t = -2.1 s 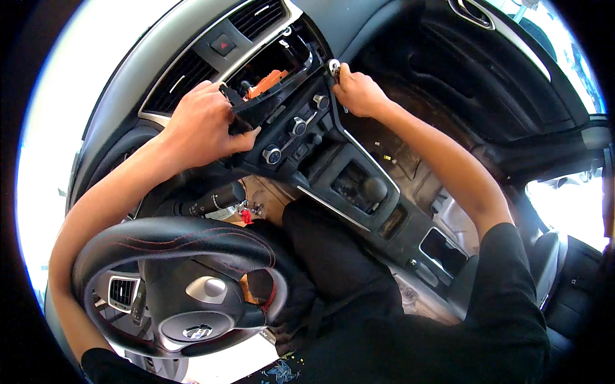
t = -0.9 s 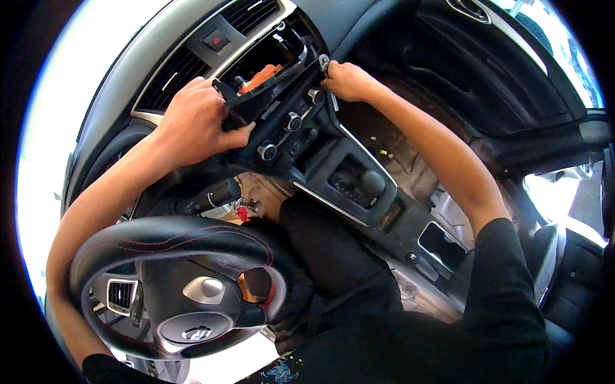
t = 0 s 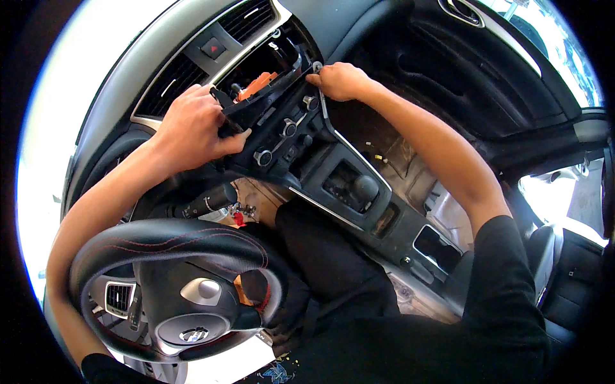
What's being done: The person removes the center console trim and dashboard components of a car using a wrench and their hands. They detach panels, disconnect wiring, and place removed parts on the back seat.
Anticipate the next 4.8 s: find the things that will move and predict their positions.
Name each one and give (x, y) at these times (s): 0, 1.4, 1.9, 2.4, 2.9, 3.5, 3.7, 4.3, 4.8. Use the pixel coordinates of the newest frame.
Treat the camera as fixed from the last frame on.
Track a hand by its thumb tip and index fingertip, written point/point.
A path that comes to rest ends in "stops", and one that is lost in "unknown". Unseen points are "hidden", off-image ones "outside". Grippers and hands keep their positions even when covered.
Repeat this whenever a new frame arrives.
right hand: (308, 83)/(328, 83) (307, 81)/(327, 98) (317, 86)/(334, 89) (314, 90)/(324, 96) (308, 85)/(320, 98) (308, 84)/(321, 95) (323, 83)/(333, 80) (308, 84)/(317, 97) (317, 85)/(331, 89)

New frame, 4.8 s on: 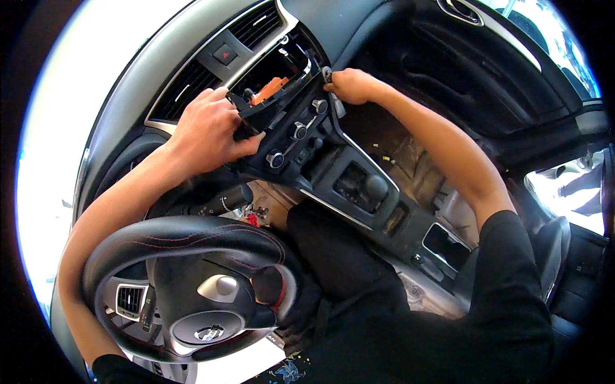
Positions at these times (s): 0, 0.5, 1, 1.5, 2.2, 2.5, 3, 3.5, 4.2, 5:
chrome ratchet wrench: (332, 90) (332, 92) (320, 92) (326, 77) (341, 84) (355, 126) (276, 189) (350, 225) (380, 222) (394, 221)
small chrome socket: hidden hidden hidden hidden hidden (339, 111) (246, 168) (249, 188) (268, 185) hidden
small metal screwdriver bit: hidden hidden hidden hidden hidden hidden (232, 165) hidden hidden (325, 73)
left hand: (248, 139)/(239, 123) (251, 142)/(238, 126) (251, 140)/(241, 123) (249, 138)/(235, 123) (254, 137)/(244, 120) (251, 144)/(226, 133) (260, 144)/(262, 160) (251, 188)/(236, 181) (273, 183)/(232, 187) (169, 45)/(152, 69)
right hand: (324, 88)/(337, 92) (327, 89)/(339, 93) (313, 86)/(324, 97) (332, 86)/(339, 82) (334, 81)/(334, 80) (366, 110)/(351, 128) (292, 168)/(258, 193) (356, 232)/(335, 224) (350, 239)/(349, 218) (330, 74)/(331, 70)

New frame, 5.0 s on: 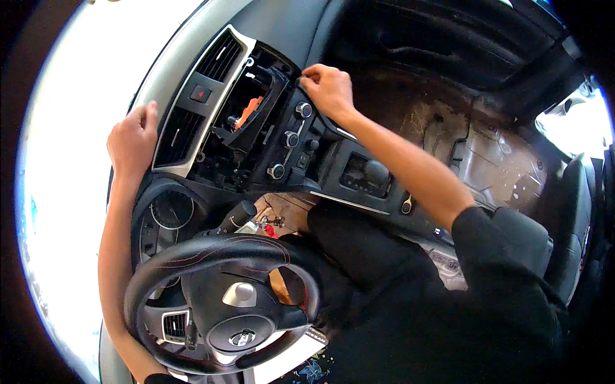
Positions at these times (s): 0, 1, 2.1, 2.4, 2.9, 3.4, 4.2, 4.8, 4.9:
left hand: (152, 103)/(145, 125) (161, 110)/(154, 130) (163, 110)/(158, 126) (164, 109)/(160, 126) (165, 108)/(161, 126) (164, 108)/(160, 127) (165, 107)/(160, 126) (168, 106)/(165, 121) (167, 107)/(165, 121)

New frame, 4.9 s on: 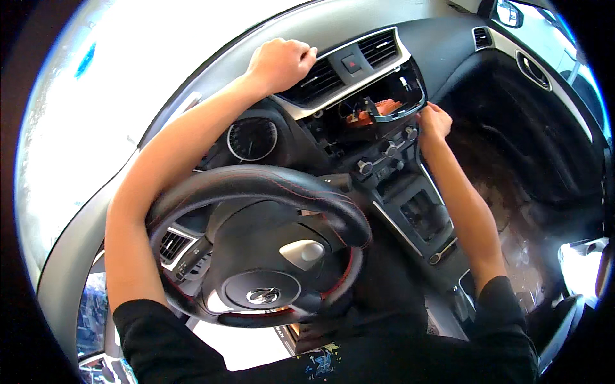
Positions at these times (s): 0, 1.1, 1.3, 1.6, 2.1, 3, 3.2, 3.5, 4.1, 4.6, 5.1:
left hand: (314, 51)/(298, 61) (311, 52)/(298, 58) (311, 51)/(294, 60) (310, 49)/(292, 58) (307, 48)/(285, 58) stops

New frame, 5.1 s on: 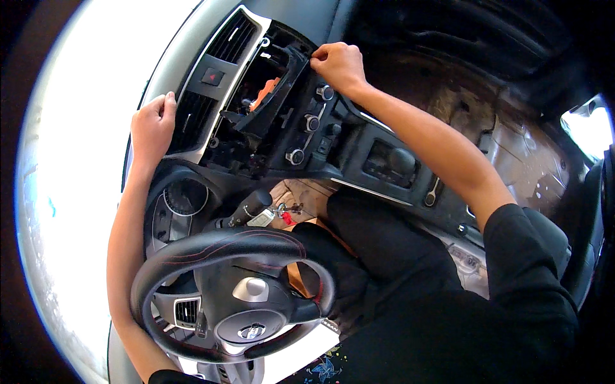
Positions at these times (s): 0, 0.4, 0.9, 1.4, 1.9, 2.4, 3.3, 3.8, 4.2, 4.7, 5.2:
small metal screwdriver bit: (311, 59) (312, 58) (314, 56) (312, 58) (312, 57) (311, 58) (315, 64) (313, 57) (314, 57) (339, 58) (462, 133)
left hand: (171, 93)/(165, 114) (171, 93)/(165, 112) (171, 92)/(165, 112) (170, 92)/(164, 112) (170, 92)/(164, 111) (172, 93)/(166, 110) (408, 298)/(414, 290) (359, 137)/(353, 129) (313, 70)/(303, 68) (315, 63)/(308, 66) (310, 63)/(308, 63)
right hand: (314, 60)/(315, 57) (316, 61)/(318, 53) (316, 56)/(316, 51) (314, 59)/(318, 52) (313, 57)/(315, 52) (313, 61)/(316, 55) (316, 63)/(311, 59) (313, 60)/(317, 55) (317, 65)/(316, 51) (339, 63)/(345, 56) (461, 134)/(465, 135)

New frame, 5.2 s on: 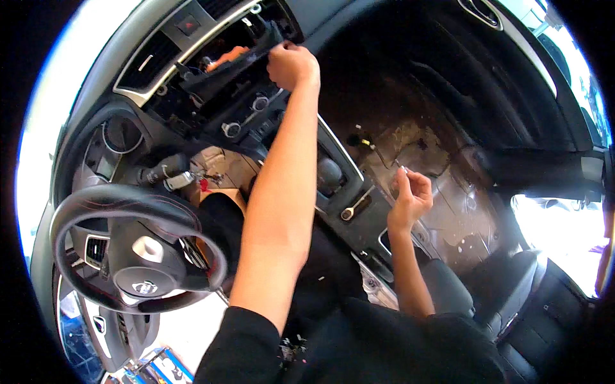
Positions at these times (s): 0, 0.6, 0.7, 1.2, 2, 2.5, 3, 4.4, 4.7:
small metal screwdriver bit: (404, 170) (411, 165) (410, 164) (348, 239) hidden hidden hidden hidden hidden
black console trim panel with silver edges: (326, 158) (326, 158) (326, 158) (326, 158) (312, 157) (317, 169) (321, 167) (311, 183) (303, 196)
left hand: (292, 44)/(290, 44) (280, 152)/(283, 156) (289, 175)/(292, 179) (312, 206)/(330, 226) (324, 190)/(323, 201) (308, 182)/(309, 187) (321, 189)/(318, 190) (300, 199)/(304, 206) (292, 213)/(298, 213)
right hand: (402, 170)/(406, 172) (413, 167)/(416, 170) (413, 167)/(417, 170) (348, 241)/(354, 240) (357, 183)/(370, 174) (361, 199)/(371, 182) (365, 190)/(368, 172) (373, 212)/(385, 187) (360, 233)/(378, 207)

